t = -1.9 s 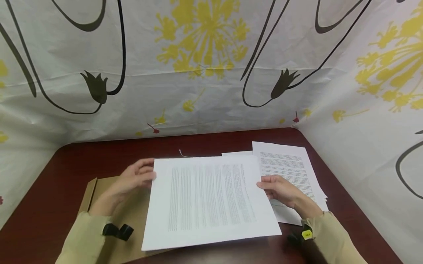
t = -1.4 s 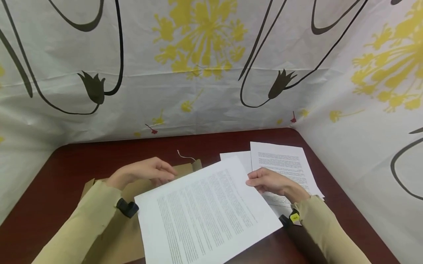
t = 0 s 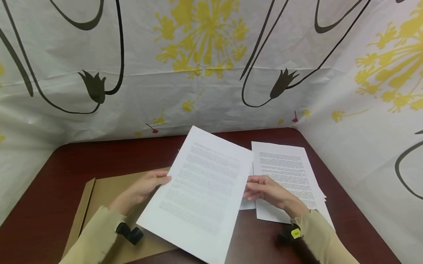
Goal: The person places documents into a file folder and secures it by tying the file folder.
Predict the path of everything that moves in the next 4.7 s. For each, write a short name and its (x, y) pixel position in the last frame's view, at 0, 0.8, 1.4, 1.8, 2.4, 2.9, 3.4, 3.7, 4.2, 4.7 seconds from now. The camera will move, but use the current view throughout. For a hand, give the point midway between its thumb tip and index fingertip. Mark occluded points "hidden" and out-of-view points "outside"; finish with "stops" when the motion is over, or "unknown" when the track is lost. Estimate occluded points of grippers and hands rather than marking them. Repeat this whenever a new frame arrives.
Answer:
printed paper stack: (200, 189) (209, 185) (201, 168) (202, 164) (205, 165) (217, 168) (221, 173) (231, 172) (243, 174) (249, 182)
left hand: (178, 178) (182, 185) (181, 180) (189, 183) (206, 200) (193, 201) (206, 218) (206, 218) (201, 226) (198, 226)
right hand: (248, 186) (247, 179) (248, 186) (239, 190) (249, 175) (261, 170) (264, 169) (272, 168) (283, 169) (289, 172)

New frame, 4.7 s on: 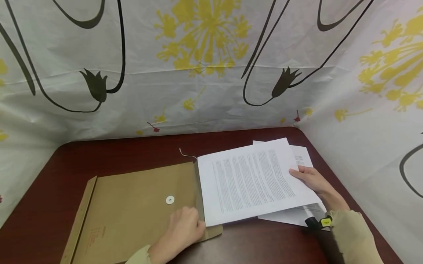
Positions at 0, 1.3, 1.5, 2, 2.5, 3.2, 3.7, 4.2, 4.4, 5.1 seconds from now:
printed paper stack: (250, 181) (235, 181) (228, 183) (212, 187) (203, 191) (200, 192) (199, 192) (198, 192) (197, 191) (204, 191)
brown string-tie file envelope: (141, 211) (140, 210) (140, 210) (140, 210) (136, 209) (134, 209) (133, 209) (132, 209) (130, 210) (135, 208)
left hand: (198, 225) (192, 225) (192, 224) (192, 224) (190, 222) stops
right hand: (290, 171) (267, 170) (263, 172) (248, 178) (237, 186) (236, 189) (234, 190) (233, 188) (232, 186) (237, 187)

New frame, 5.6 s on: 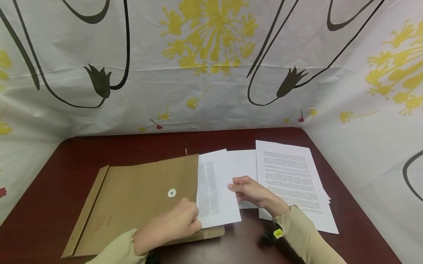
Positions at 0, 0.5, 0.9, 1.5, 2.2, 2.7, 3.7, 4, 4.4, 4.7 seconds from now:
left hand: (194, 223) (194, 221) (193, 219) (197, 225) (196, 224) (195, 223) (199, 224) (202, 224) (223, 205) (251, 185)
right hand: (229, 188) (225, 188) (214, 194) (204, 196) (204, 202) (202, 202) (236, 187) (269, 185) (305, 185) (321, 188)

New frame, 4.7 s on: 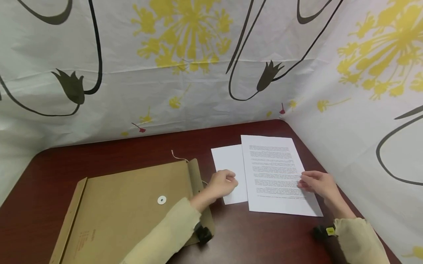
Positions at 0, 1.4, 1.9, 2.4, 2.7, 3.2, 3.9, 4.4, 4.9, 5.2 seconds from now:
printed paper stack: (274, 172) (275, 169) (263, 165) (238, 167) (223, 167) (208, 171) (203, 175) (200, 182) (201, 187) (206, 180)
left hand: (239, 180) (246, 179) (231, 175) (205, 177) (192, 183) (178, 191) (169, 187) (166, 185) (167, 183) (163, 177)
right hand: (306, 176) (308, 176) (295, 173) (269, 177) (257, 176) (243, 178) (236, 188) (244, 173) (248, 172) (253, 171)

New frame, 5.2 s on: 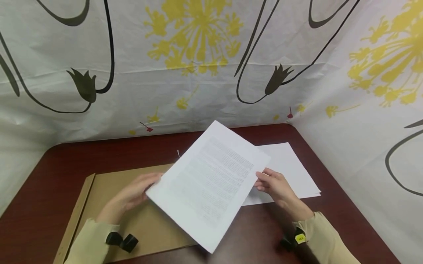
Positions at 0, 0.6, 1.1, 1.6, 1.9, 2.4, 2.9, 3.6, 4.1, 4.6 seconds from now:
printed paper stack: (211, 182) (212, 171) (208, 174) (210, 177) (215, 175) (243, 169) (250, 174) (246, 185) (230, 184) (211, 189)
left hand: (169, 177) (173, 184) (167, 180) (168, 180) (172, 179) (189, 209) (198, 222) (194, 220) stops
right hand: (259, 174) (258, 181) (256, 193) (260, 187) (265, 186) (290, 186) (297, 187) (294, 190) (277, 189) (257, 195)

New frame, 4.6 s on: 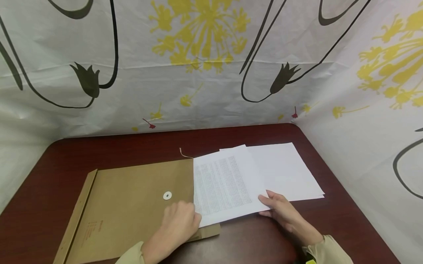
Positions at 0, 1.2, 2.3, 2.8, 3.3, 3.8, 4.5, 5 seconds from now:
printed paper stack: (213, 188) (205, 191) hidden hidden hidden hidden hidden hidden
left hand: (193, 218) (194, 218) (197, 218) (198, 218) (202, 217) (229, 201) (237, 204) (236, 204)
right hand: (260, 195) (222, 208) (198, 223) (204, 213) (260, 186) (302, 176) (314, 177) (314, 180)

